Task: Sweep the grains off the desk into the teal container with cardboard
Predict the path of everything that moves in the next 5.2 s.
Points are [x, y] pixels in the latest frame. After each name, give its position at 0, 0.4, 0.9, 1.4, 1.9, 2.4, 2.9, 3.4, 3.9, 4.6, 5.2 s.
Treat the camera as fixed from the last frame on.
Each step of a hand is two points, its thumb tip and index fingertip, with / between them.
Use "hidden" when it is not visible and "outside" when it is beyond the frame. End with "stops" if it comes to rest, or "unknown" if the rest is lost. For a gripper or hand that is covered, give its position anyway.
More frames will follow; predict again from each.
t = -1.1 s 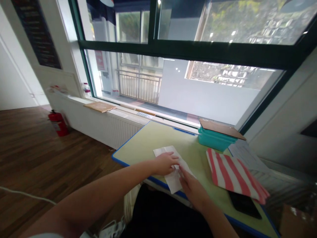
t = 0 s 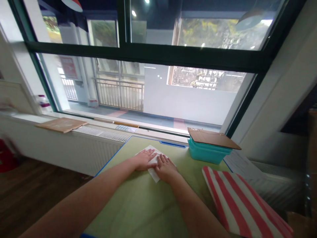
white paper tissue: [154, 163] [124, 169] [129, 204] [111, 214] [122, 162] [143, 140] [169, 146] [179, 158] [178, 163] [142, 141] [122, 159]
left hand: [157, 166]/[157, 154] [118, 179]/[122, 161] [122, 203]/[127, 184] [101, 217]/[107, 194] [114, 165]/[118, 157] [143, 141]/[142, 138] [170, 145]/[168, 141] [179, 159]/[176, 152] [179, 164]/[175, 155] [142, 142]/[141, 137] [118, 161]/[116, 153]
right hand: [154, 164]/[158, 156] [122, 178]/[125, 162] [129, 210]/[127, 190] [92, 235]/[103, 204] [110, 169]/[117, 158] [141, 143]/[144, 139] [168, 147]/[171, 143] [179, 159]/[182, 155] [178, 164]/[181, 159] [142, 142]/[145, 138] [118, 161]/[124, 152]

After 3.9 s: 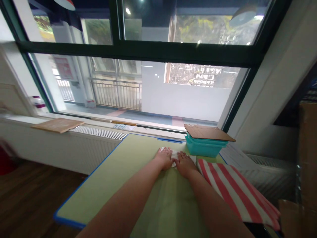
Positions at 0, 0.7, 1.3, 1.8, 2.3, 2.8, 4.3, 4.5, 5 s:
white paper tissue: [175, 158] [140, 138] [120, 156] [105, 202] [175, 203] [179, 164] [115, 159] [120, 184] [167, 173]
left hand: [175, 159]/[172, 150] [140, 139]/[139, 135] [115, 157]/[114, 150] [95, 211]/[94, 192] [170, 214]/[162, 189] [179, 170]/[173, 159] [110, 167]/[111, 159] [114, 198]/[116, 180] [165, 181]/[160, 168]
right hand: [175, 159]/[179, 154] [140, 139]/[143, 135] [116, 157]/[121, 149] [97, 217]/[109, 188] [174, 218]/[179, 196] [182, 171]/[188, 164] [113, 168]/[121, 156] [119, 199]/[125, 179] [171, 179]/[173, 167]

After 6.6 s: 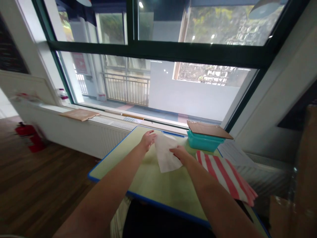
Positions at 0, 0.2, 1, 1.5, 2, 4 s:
white paper tissue: [167, 153] [167, 152] [165, 157] [184, 155] [183, 161] [176, 156]
pink and white striped towel: [228, 175] [228, 175] [228, 175] [228, 175] [228, 175] [219, 176]

